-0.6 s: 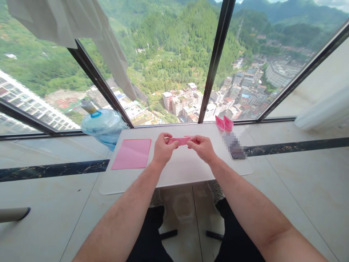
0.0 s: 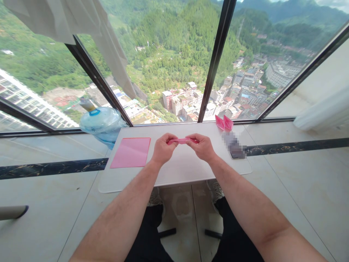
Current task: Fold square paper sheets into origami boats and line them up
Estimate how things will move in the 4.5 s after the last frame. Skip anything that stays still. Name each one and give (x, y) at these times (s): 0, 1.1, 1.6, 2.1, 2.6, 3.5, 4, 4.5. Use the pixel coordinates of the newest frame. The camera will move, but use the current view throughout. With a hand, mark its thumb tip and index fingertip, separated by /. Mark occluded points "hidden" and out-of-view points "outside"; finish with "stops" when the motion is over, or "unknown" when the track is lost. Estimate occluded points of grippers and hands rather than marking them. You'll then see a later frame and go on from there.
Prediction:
pink origami boat: (182, 141) (184, 145) (181, 147) (184, 147) (185, 149) (182, 144) (184, 141) (179, 142)
left hand: (179, 142)/(178, 141) (180, 142)/(180, 144) (183, 146)/(183, 149) (179, 145)/(179, 148) (181, 146)/(181, 148) (175, 140)/(172, 143) (179, 136)/(177, 129) (177, 141)/(176, 140)
right hand: (185, 142)/(185, 139) (188, 142)/(187, 144) (184, 147)/(183, 149) (188, 145)/(188, 148) (189, 145)/(189, 147) (189, 142)/(191, 147) (189, 141)/(188, 144) (182, 147)/(181, 144)

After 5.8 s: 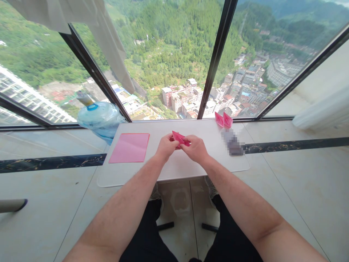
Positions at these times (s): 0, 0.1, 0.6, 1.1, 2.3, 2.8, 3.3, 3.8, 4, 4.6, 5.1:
pink origami boat: (180, 139) (180, 139) (179, 139) (180, 142) (177, 138) (180, 136) (212, 121) (214, 119) stops
left hand: (182, 144)/(182, 138) (180, 145)/(182, 141) (177, 144)/(177, 144) (177, 143)/(179, 143) (176, 137)/(175, 137) (178, 133)/(178, 134) (188, 146)/(184, 140) (188, 147)/(186, 142) (188, 147)/(185, 142) (188, 147)/(185, 143) (181, 145)/(183, 144)
right hand: (182, 144)/(181, 145) (182, 145)/(180, 145) (180, 146)/(181, 147) (181, 146)/(181, 145) (180, 147)/(180, 146) (190, 146)/(189, 151) (214, 127)/(214, 127) (218, 127)/(216, 125) (217, 127)/(216, 126) (214, 125)/(216, 125) (184, 143)/(184, 147)

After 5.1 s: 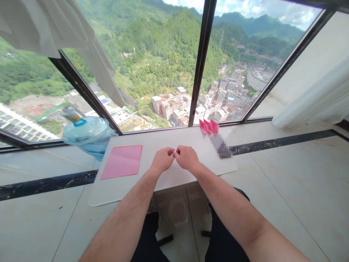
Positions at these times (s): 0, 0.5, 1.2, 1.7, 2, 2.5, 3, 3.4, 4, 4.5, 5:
pink square paper sheet: (122, 162) (122, 162) (124, 162) (119, 164) (131, 149) (167, 149) (172, 149) (172, 147) (169, 142) (173, 142) (176, 136)
left hand: (173, 154)/(176, 152) (120, 155)/(116, 155) (142, 154)/(131, 152) (136, 154)/(133, 155) (131, 142)/(132, 146) (156, 144)/(155, 146) (163, 150)/(158, 148) (162, 149)/(157, 148) (160, 148)/(155, 148) (161, 147)/(160, 141) (166, 146)/(165, 143)
right hand: (176, 152)/(177, 155) (177, 155)/(177, 157) (175, 155)/(176, 158) (169, 156)/(171, 159) (169, 150)/(170, 151) (178, 146)/(181, 148) (183, 146)/(187, 148) (182, 147)/(185, 148) (187, 148)/(180, 135) (181, 150)/(179, 143) (182, 142)/(181, 143)

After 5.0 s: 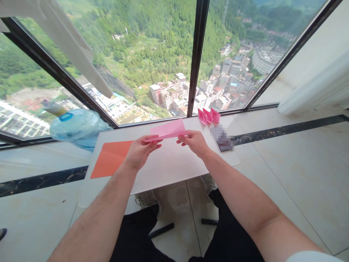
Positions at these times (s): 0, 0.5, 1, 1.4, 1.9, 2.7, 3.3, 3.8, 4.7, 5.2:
pink square paper sheet: (168, 131) (170, 130) (172, 133) (170, 135) (170, 136) (170, 137) (170, 137) (170, 137) (178, 156) (175, 153)
left hand: (159, 142)/(158, 137) (160, 135)/(159, 139) (164, 137)/(162, 139) (157, 135)/(156, 140) (156, 136)/(149, 133) (156, 135)/(153, 136) (156, 135)/(153, 136) (155, 134)/(152, 136) (173, 141)/(170, 142) (171, 136)/(168, 141)
right hand: (177, 136)/(177, 138) (181, 131)/(179, 132) (183, 132)/(188, 135) (182, 135)/(187, 139) (181, 137)/(186, 140) (181, 136)/(185, 140) (182, 136)/(185, 139) (182, 136)/(185, 139) (177, 137)/(179, 140) (177, 134)/(179, 138)

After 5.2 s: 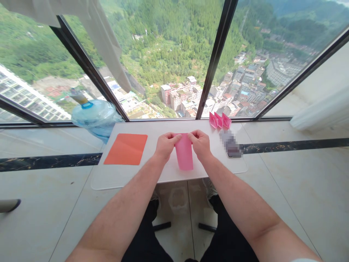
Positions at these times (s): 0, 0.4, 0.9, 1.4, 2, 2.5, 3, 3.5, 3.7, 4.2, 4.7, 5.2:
pink square paper sheet: (184, 151) (185, 151) (184, 151) (184, 152) (184, 149) (184, 148) (186, 155) (191, 145) (196, 141) (190, 143) (184, 149) (182, 143)
left hand: (183, 134)/(179, 139) (182, 133)/(179, 137) (178, 132)/(176, 136) (179, 131)/(177, 139) (182, 134)/(178, 141) (182, 134)/(179, 139) (189, 141)/(184, 146) (185, 144)/(182, 146) (183, 146)/(181, 147) (182, 139)/(180, 140) (182, 144)/(180, 148) (170, 139)/(171, 144)
right hand: (189, 134)/(190, 138) (190, 133)/(191, 137) (190, 133)/(191, 137) (189, 134)/(190, 138) (191, 132)/(193, 136) (191, 132)/(193, 135) (186, 136)/(191, 140) (197, 128)/(201, 133) (204, 125)/(206, 129) (199, 127)/(201, 132) (185, 144)/(185, 149) (194, 137)/(193, 141)

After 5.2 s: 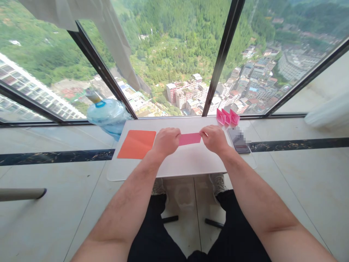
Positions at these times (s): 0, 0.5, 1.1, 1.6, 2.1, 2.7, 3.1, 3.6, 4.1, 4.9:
pink square paper sheet: (190, 138) (190, 140) (190, 142) (193, 145) stops
left hand: (178, 135)/(179, 139) (181, 137)/(183, 139) (175, 138)/(175, 140) (187, 148)/(190, 145) (187, 148)/(191, 145) (188, 148)/(189, 147) (189, 148)/(188, 147) (188, 148)/(187, 147) (189, 148)/(191, 145) (189, 148)/(190, 146)
right hand: (202, 133)/(200, 137) (197, 133)/(199, 136) (200, 134)/(202, 137) (197, 141)/(198, 144) (196, 145)/(191, 145) (197, 147)/(192, 147) (197, 146)/(192, 146) (197, 148)/(192, 148) stops

